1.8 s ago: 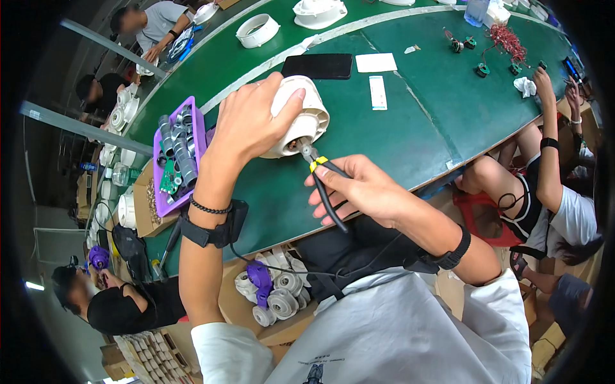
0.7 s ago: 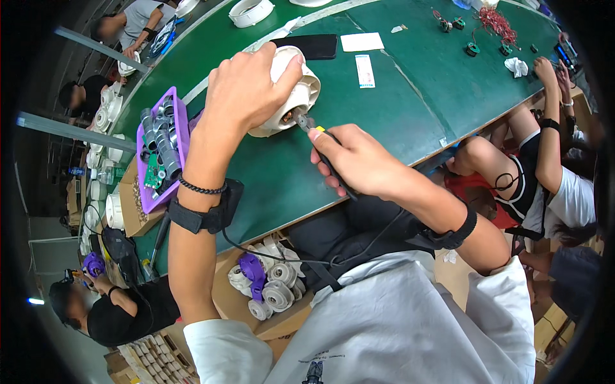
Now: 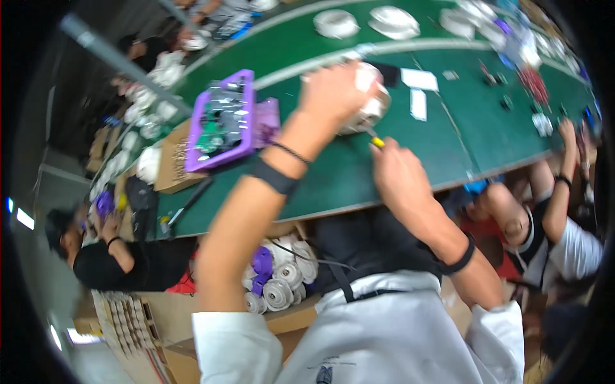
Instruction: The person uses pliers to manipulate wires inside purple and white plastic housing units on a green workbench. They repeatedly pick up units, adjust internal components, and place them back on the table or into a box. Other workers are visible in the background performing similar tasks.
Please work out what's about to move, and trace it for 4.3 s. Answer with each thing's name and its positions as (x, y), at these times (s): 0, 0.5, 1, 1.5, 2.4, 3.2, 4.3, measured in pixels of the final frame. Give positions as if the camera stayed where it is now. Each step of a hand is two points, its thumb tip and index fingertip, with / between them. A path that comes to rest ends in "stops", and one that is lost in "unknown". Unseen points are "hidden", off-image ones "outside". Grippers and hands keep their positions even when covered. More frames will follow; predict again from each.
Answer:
white plastic housing unit: (364, 98) (365, 97) (323, 95) (330, 92) (297, 39) (291, 5) (291, 5)
black and yellow pliers: (377, 141) (385, 140) (491, 170) (508, 113) (469, 135) (472, 128) hidden
small motor coil with red wire: (401, 120) (444, 125) (487, 134) (495, 95) (493, 90) stops
left hand: (374, 83)/(352, 70) (379, 78)/(357, 70) (327, 73)/(306, 66) (343, 72)/(314, 69) (307, 46)/(304, 46) (205, 213)/(209, 211) (216, 235)/(227, 234)
right hand: (376, 148)/(385, 158) (384, 146)/(399, 154) (488, 171)/(476, 189) (504, 122)/(515, 125) (467, 144)/(479, 127) (462, 128)/(472, 118) (477, 152)/(474, 148)

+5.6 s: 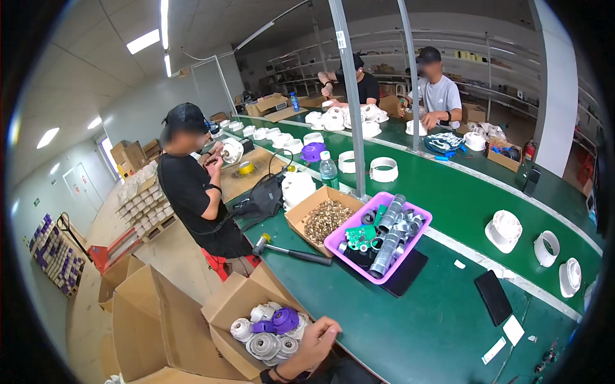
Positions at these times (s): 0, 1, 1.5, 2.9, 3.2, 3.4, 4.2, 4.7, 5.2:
white plastic ring: (383, 170) (383, 170) (383, 170) (383, 170) (383, 170) (383, 170) (444, 191) (454, 198) (459, 202)
left hand: (336, 328)/(338, 331) (362, 321)/(361, 322) (363, 323)/(361, 323) (376, 323)/(374, 321) (421, 206)/(420, 203) (393, 159)/(394, 159) (430, 198)/(430, 197) (446, 206)/(446, 207) (449, 211)/(449, 210)

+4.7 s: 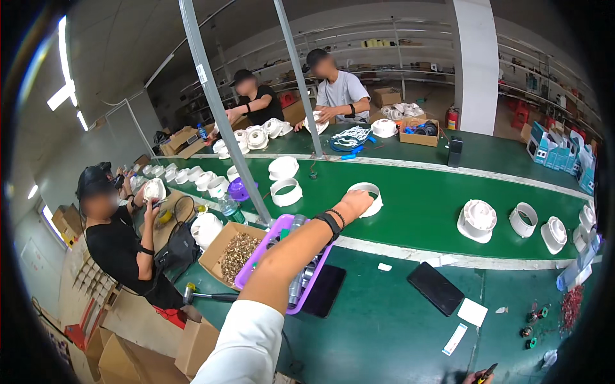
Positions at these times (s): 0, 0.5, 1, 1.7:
black and yellow pliers: (484, 376) (480, 382) (482, 378) (508, 361)
white plastic ring: (365, 199) (373, 199) (378, 201) (381, 198)
left hand: (363, 206)/(362, 207) (367, 210)/(367, 209) (383, 200)/(383, 191) (191, 351)/(201, 358)
right hand: (468, 376)/(475, 374) (467, 377)/(473, 376) (468, 374)/(474, 374) (497, 362)/(503, 354)

